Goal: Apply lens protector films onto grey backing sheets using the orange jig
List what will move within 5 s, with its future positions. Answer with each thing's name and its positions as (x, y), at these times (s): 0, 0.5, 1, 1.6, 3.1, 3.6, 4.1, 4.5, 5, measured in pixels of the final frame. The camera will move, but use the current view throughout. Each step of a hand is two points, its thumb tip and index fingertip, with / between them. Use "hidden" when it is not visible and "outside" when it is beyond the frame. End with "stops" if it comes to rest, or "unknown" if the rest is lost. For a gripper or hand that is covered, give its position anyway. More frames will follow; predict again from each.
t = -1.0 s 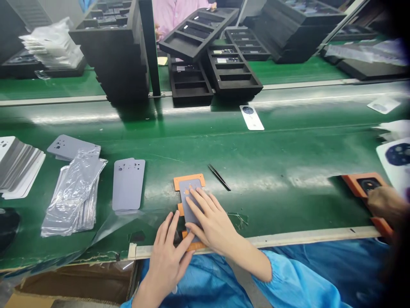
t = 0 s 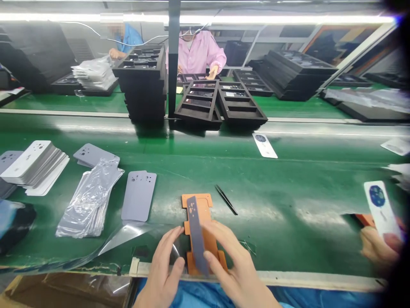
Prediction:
grey and white backing sheet: (197, 234) (170, 233) (177, 154) (232, 143) stops
round black lens protector film: hidden hidden hidden hidden hidden hidden hidden (165, 236) (162, 227)
clear blue film carrier strip: (127, 234) (127, 234) (127, 234) (127, 234) (101, 251) (101, 241) (102, 230) (111, 236) (112, 235)
left hand: (179, 257)/(178, 230) (166, 236)/(176, 234) (168, 239)/(174, 234) (172, 246)/(179, 246) unknown
right hand: (206, 249)/(201, 225) (188, 241)/(184, 215) (191, 149)/(193, 147) (137, 196)/(139, 192) (116, 254)/(103, 258) unknown

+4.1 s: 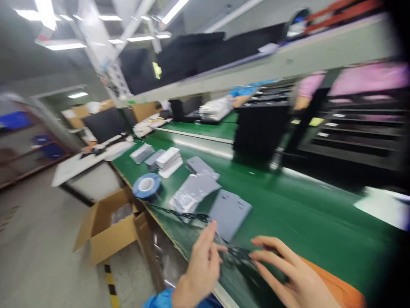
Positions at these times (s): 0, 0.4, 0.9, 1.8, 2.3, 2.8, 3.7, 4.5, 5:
round black lens protector film: hidden (263, 271) (256, 260) (335, 297) (339, 296) (341, 297) (347, 301) (339, 296) (323, 290)
clear blue film carrier strip: (195, 220) (198, 230) (194, 231) stops
left hand: (220, 250)/(216, 226) (244, 260)/(252, 271) (243, 258)/(247, 268) (258, 285)/(281, 285) outside/(308, 291) outside/(309, 291) outside/(309, 293) (295, 305)/(311, 291) (292, 307)/(304, 286)
right hand: (266, 270)/(258, 267) (290, 291)/(270, 287) (282, 274)/(273, 256) (349, 302)/(345, 300) (349, 304)/(345, 302) (354, 299)/outside outside unknown

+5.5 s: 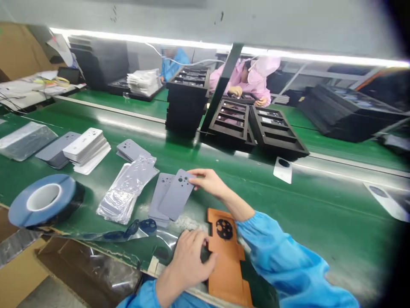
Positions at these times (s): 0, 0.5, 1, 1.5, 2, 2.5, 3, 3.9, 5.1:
grey and white backing sheet: (176, 194) (237, 253) (225, 257) (221, 256) (220, 256) (222, 256) (205, 251) (230, 160) (236, 162)
round black lens protector film: (224, 228) (224, 228) hidden hidden hidden hidden (209, 227) (228, 154) (243, 157)
clear blue film carrier strip: (135, 229) (135, 229) (135, 229) (135, 229) (135, 229) (135, 229) (135, 229) (135, 229) (143, 233)
left hand: (209, 253)/(209, 246) (209, 247)/(208, 257) (216, 256)/(206, 257) (214, 254)/(207, 257) (212, 252)/(207, 257) (216, 251)/(215, 252) (207, 240)/(205, 258) (208, 247)/(205, 260) (210, 255)/(208, 264)
right hand: (188, 180)/(185, 175) (248, 230)/(240, 223) (237, 231)/(230, 224) (225, 250)/(220, 226) (220, 251)/(220, 228) (234, 271)/(235, 243) (225, 261)/(222, 236) (223, 159)/(226, 156) (161, 230)/(155, 233)

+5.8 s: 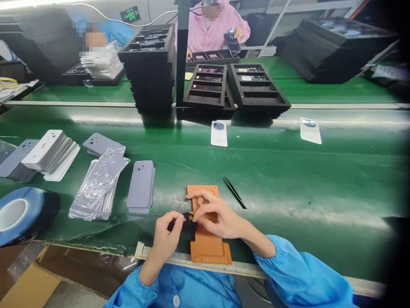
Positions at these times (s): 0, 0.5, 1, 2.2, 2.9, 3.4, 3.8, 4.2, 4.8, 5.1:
grey and white backing sheet: (140, 184) (140, 184) (140, 184) (140, 184) (140, 184) (140, 184) (145, 181) (146, 182) (184, 199) (212, 223)
round black lens protector film: (188, 220) (202, 211) (214, 198) (215, 196) (208, 199) hidden hidden hidden (200, 204) (200, 204)
clear blue film carrier strip: (141, 227) (138, 222) (121, 225) stops
left hand: (181, 215)/(185, 224) (186, 216)/(188, 217) (195, 219)/(195, 204) (197, 219)/(198, 201) (195, 219)/(196, 202) (191, 220)/(193, 206) stops
right hand: (203, 218)/(195, 223) (200, 208)/(194, 207) (208, 194)/(201, 194) (214, 197)/(212, 193) (221, 200)/(212, 193) (142, 180)/(147, 163) (150, 169)/(150, 159) (147, 179)/(149, 161) (184, 175)/(181, 159) (214, 205)/(211, 192)

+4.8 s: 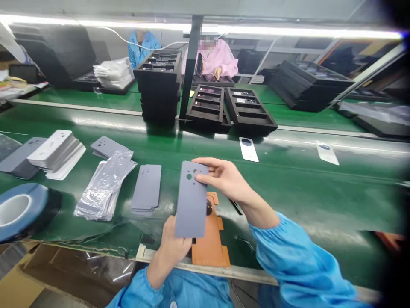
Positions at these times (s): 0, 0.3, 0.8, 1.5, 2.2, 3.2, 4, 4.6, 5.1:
grey and white backing sheet: (192, 199) (214, 224) (208, 228) (206, 226) (195, 228) (196, 216) (209, 225) (210, 227) (207, 224)
right hand: (193, 178)/(190, 164) (217, 208)/(213, 197) (210, 211)/(205, 196) (195, 225)/(195, 201) (211, 240)/(205, 218) (200, 233)/(198, 208) (217, 237)/(222, 207) (217, 217)/(206, 197) (209, 227)/(201, 204)

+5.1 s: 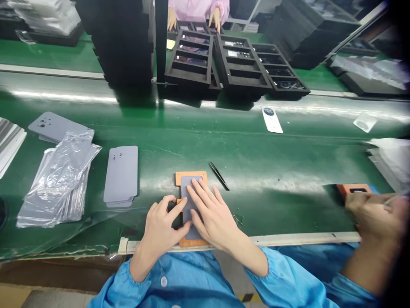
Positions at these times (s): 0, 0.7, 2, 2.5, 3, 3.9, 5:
grey and white backing sheet: (193, 208) (195, 209) (181, 212) (193, 134) (193, 119) (171, 138) (171, 138)
round black lens protector film: hidden hidden (177, 191) (189, 122) (187, 109) (161, 128) (161, 128)
clear blue film carrier strip: (96, 222) (96, 222) (96, 222) (96, 222) (96, 222) (87, 250) (48, 274)
left hand: (184, 217)/(187, 199) (186, 218)/(186, 199) (171, 210)/(174, 217) (174, 211)/(176, 216) (172, 219)/(172, 229) (203, 255)/(192, 257) outside/(145, 307)
right hand: (195, 209)/(186, 187) (196, 211)/(194, 189) (197, 213)/(195, 197) (202, 133)/(202, 132) (193, 115)/(196, 113) (67, 292)/(76, 254) (43, 274)/(43, 247)

